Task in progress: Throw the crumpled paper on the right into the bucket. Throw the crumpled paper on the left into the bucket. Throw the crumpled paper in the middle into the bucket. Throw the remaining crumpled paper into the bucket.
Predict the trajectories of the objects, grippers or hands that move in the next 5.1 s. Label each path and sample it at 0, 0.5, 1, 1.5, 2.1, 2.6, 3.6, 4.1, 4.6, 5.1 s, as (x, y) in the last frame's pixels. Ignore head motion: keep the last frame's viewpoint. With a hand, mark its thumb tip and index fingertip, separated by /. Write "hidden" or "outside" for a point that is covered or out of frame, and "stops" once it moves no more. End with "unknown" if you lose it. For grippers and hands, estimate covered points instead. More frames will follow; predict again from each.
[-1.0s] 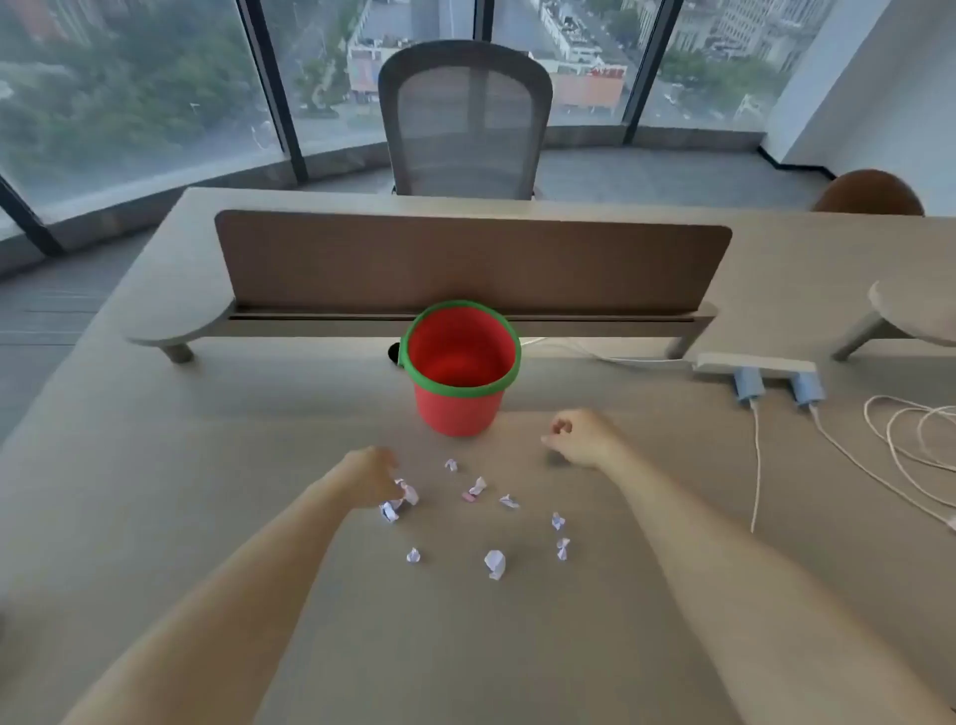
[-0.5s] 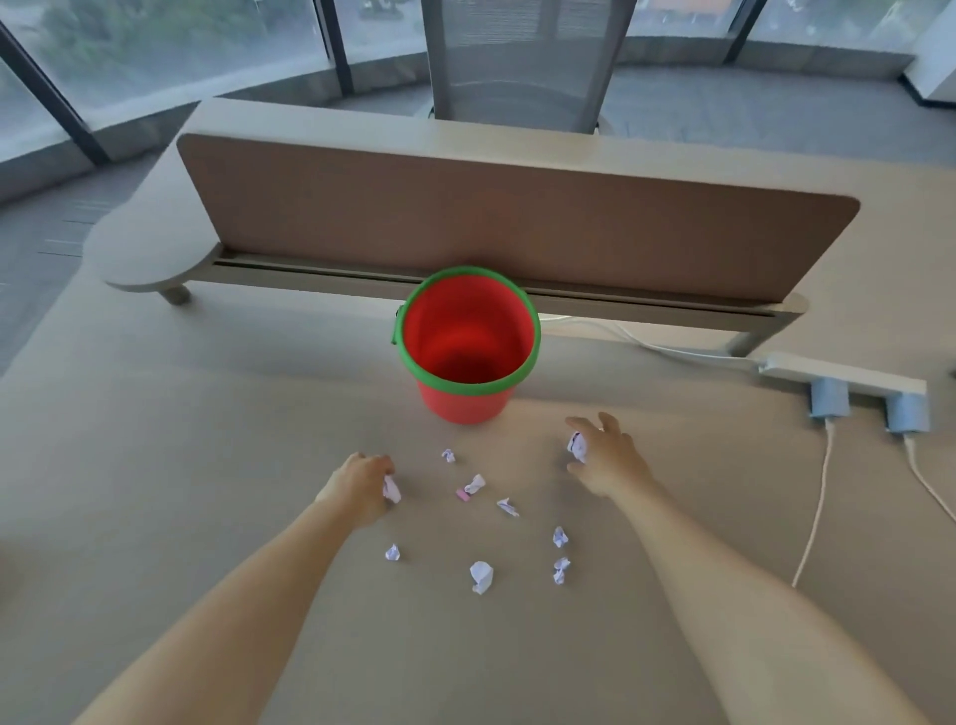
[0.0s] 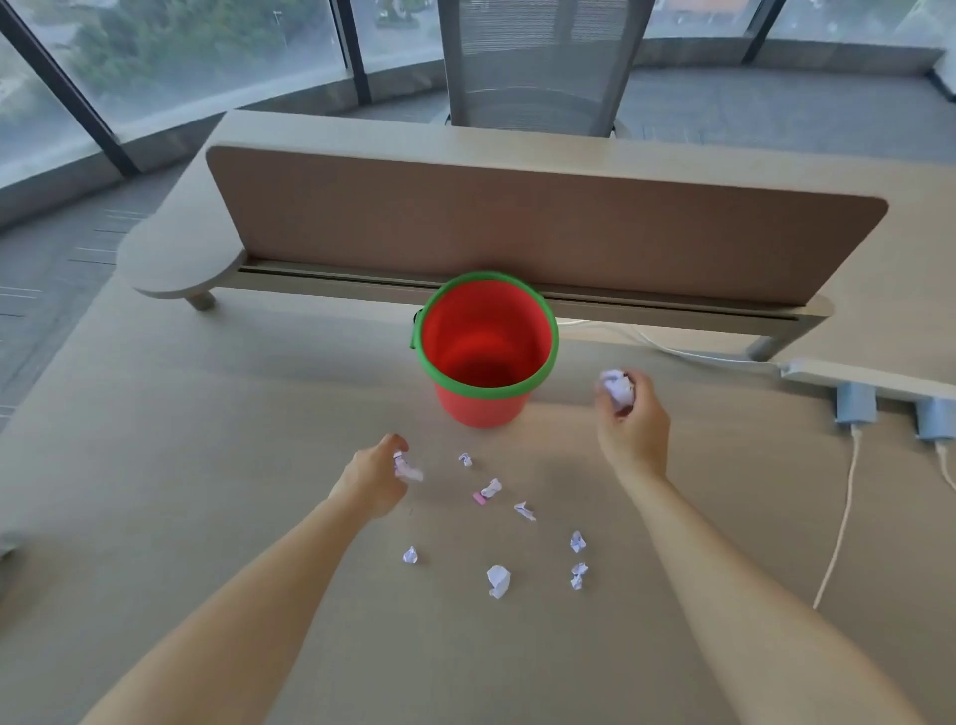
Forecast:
large crumpled white paper: (617, 389) (494, 342) (474, 379) (474, 379) hidden hidden hidden hidden hidden hidden
large crumpled white paper: (406, 468) (410, 477) (394, 377) (502, 311) hidden hidden hidden hidden hidden hidden
crumpled pink and white paper: (487, 492) (487, 492) (487, 492) (487, 492) (487, 492) (485, 495) (558, 456) (556, 372) hidden hidden
left hand: (392, 479)/(404, 453) (405, 492)/(416, 461) (393, 396)/(377, 354) (466, 328)/(486, 294) (482, 337)/(490, 316) (465, 361)/(474, 352) (479, 489)/(492, 481) (474, 494)/(486, 497) (461, 492)/(474, 494) (479, 467)/(489, 469)
right hand: (600, 391)/(607, 380) (504, 349)/(513, 313) (561, 430)/(561, 431) (523, 509)/(524, 515) (573, 540)/(573, 545) (504, 492)/(504, 499) (568, 465)/(573, 470) (556, 381)/(564, 386) (503, 347)/(511, 344) (581, 383)/(583, 418)

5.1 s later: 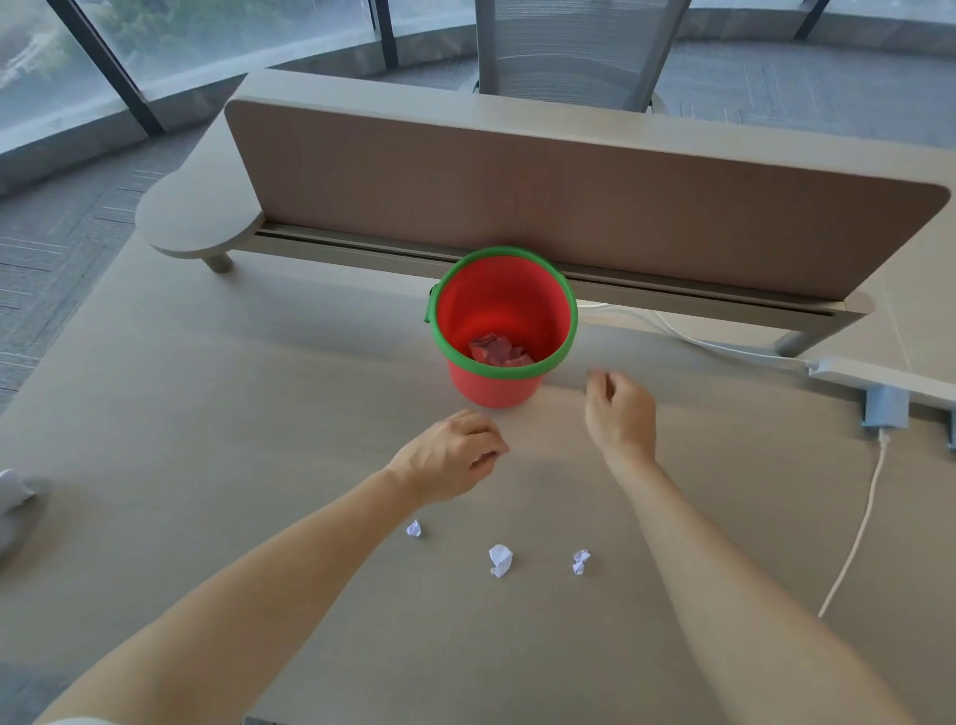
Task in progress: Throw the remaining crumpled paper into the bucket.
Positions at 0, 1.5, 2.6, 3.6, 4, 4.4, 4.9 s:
twisted crumpled white paper: (581, 561) (581, 561) (581, 561) (578, 585) (581, 590) (558, 437) (530, 322)
medium crumpled white paper: (500, 559) (500, 564) (573, 440) hidden hidden hidden hidden
left hand: (488, 448)/(498, 450) (506, 318)/(497, 318) (411, 543)/(421, 539) (510, 302)/(518, 291) (474, 312)/(504, 309) (490, 316)/(482, 321) (467, 328)/(461, 331)
right hand: (598, 368)/(597, 405) (501, 578)/(494, 572) (568, 439)/(575, 436) (576, 571)/(570, 565) (578, 572)/(568, 572) (544, 438)/(548, 436) (532, 309)/(522, 304)

